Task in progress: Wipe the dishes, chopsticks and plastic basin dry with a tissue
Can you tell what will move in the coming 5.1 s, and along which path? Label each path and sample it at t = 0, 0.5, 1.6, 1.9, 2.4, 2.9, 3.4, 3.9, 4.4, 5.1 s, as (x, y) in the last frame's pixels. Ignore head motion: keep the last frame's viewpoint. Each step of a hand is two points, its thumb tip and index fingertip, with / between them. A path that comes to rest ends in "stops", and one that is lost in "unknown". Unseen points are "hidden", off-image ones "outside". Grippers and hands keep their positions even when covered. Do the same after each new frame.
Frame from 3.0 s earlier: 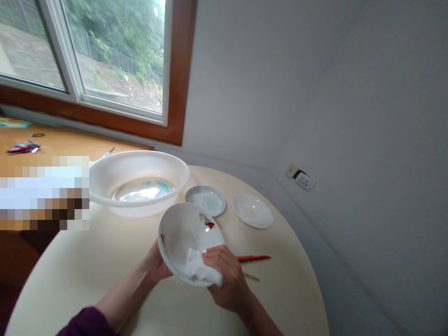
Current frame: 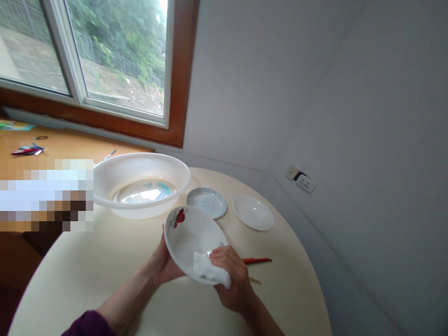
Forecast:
white bowl with red flowers: (196, 245) (195, 249) hidden hidden hidden hidden (204, 157) (215, 146) (214, 175) (191, 164)
white tissue: (209, 269) (207, 276) (250, 249) (253, 230) (227, 189) (243, 177) (226, 213) (194, 201) (236, 189) (223, 210)
left hand: (175, 225)/(201, 231) (180, 228)/(193, 231) (181, 230)/(182, 241) (190, 215)/(194, 227) (209, 192)/(206, 213) (190, 174)/(199, 184) (180, 183)/(191, 173) (189, 188)/(198, 181) (183, 184)/(193, 176) (167, 172)/(179, 170)
right hand: (210, 280)/(210, 267) (205, 289)/(206, 270) (244, 241)/(228, 239) (266, 223)/(251, 219) (208, 219)/(209, 188) (244, 184)/(234, 183) (216, 227)/(229, 207) (202, 209)/(186, 187) (240, 212)/(231, 188) (225, 226)/(213, 204)

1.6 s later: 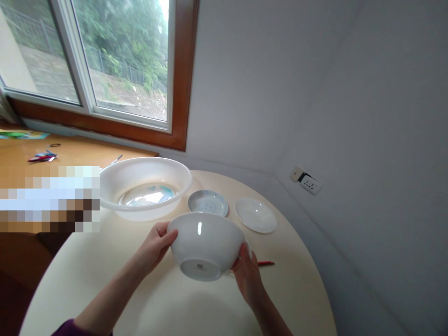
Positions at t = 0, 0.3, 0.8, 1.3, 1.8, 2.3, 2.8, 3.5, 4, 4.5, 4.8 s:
white bowl with red flowers: (206, 245) (200, 257) hidden (204, 163) (190, 168) (197, 164) (197, 184) (175, 170) hidden hidden hidden
white tissue: (249, 251) (252, 232) (223, 191) (242, 179) (225, 215) (192, 203) (231, 191) (218, 211) (227, 199) (239, 216) (246, 226)
left hand: (179, 231)/(180, 242) (187, 216)/(192, 229) (205, 194)/(203, 215) (187, 177)/(196, 186) (179, 186)/(189, 176) (188, 191)/(197, 183) (181, 187)/(191, 179) (166, 175)/(176, 173) (174, 174)/(188, 184) (185, 187)/(167, 210) (189, 191)/(173, 211)
right hand: (242, 243)/(227, 241) (264, 225)/(251, 221) (205, 220)/(206, 191) (242, 186)/(233, 185) (215, 228)/(227, 209) (199, 210)/(184, 190) (235, 214)/(226, 190) (221, 227)/(207, 206) (231, 194)/(218, 184) unknown

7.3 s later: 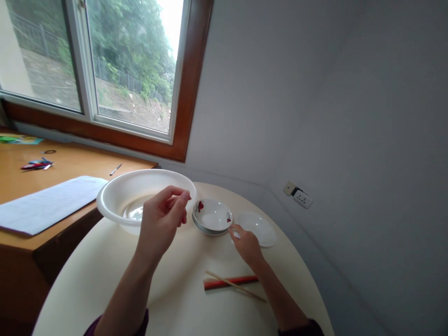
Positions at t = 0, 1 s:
white tissue: (237, 234) (269, 245)
right hand: (232, 232)/(231, 226) (264, 234)/(267, 243)

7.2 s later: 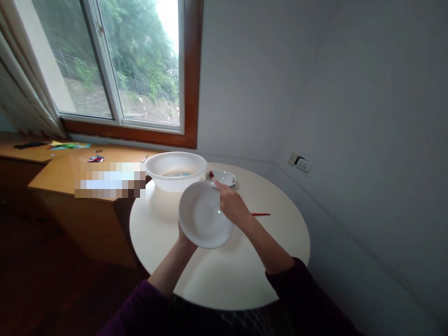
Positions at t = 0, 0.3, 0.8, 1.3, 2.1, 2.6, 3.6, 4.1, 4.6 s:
plain white bowl: hidden (197, 212) (214, 215) (219, 223) (229, 231) (227, 235) (211, 215) (202, 215) hidden
white tissue: (213, 187) (215, 210) (230, 210) (243, 210) hidden hidden (228, 230) (235, 206) (234, 222)
right hand: (224, 196)/(212, 181) (227, 222)/(214, 212) (237, 222)/(229, 214) (249, 214)/(254, 198) (239, 201)/(230, 203) (237, 222)/(217, 219) (227, 214)/(221, 222) (227, 214)/(229, 195) (237, 215)/(232, 203)

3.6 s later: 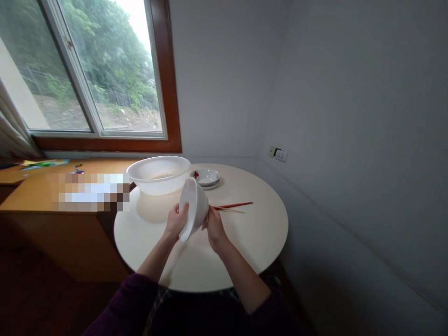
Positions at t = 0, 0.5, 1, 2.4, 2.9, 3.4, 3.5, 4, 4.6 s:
plain white bowl: (193, 208) (184, 209) hidden (210, 170) (208, 173) stops
white tissue: (207, 217) (209, 193) (210, 208) (216, 180) (213, 181) (209, 182) (209, 181) (208, 177) hidden
left hand: (190, 202)/(189, 207) (193, 209)/(199, 204) unknown
right hand: (205, 203)/(200, 211) (201, 200)/(204, 185) (212, 201)/(208, 192) (207, 171)/(208, 173) unknown

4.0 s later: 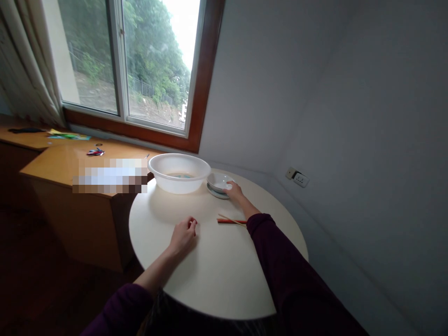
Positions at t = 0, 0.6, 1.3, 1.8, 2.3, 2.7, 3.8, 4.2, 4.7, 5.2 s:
white tissue: (228, 187) hidden hidden hidden (243, 209) (270, 198) (239, 213) (261, 210) (257, 209) (240, 210)
dark brown chopstick: (234, 223) (234, 223) (238, 223) (235, 217) (237, 219) (243, 217) (251, 206) (244, 211) (235, 202) (212, 193)
red chopstick: (234, 221) (234, 221) (239, 218) (237, 209) (241, 203) (247, 193) stops
pale wooden chopstick: (234, 221) (234, 221) (233, 228) (230, 219) (234, 210) (239, 196) stops
left hand: (196, 221)/(199, 226) (197, 223)/(200, 228) (229, 220)/(231, 213) (224, 213)/(226, 212) (222, 214)/(223, 217) (222, 210)/(222, 215) (238, 214)/(232, 219) (235, 209)/(228, 216) (225, 193)/(221, 198) (219, 190)/(218, 200)
right hand: (225, 186)/(227, 184) (227, 193)/(228, 191) (245, 226)/(243, 220) (242, 213)/(240, 217) (241, 208)/(237, 206) (267, 201)/(272, 190) (236, 198)/(241, 210) (263, 197)/(267, 204) (259, 198)/(262, 205) (240, 203)/(239, 200)

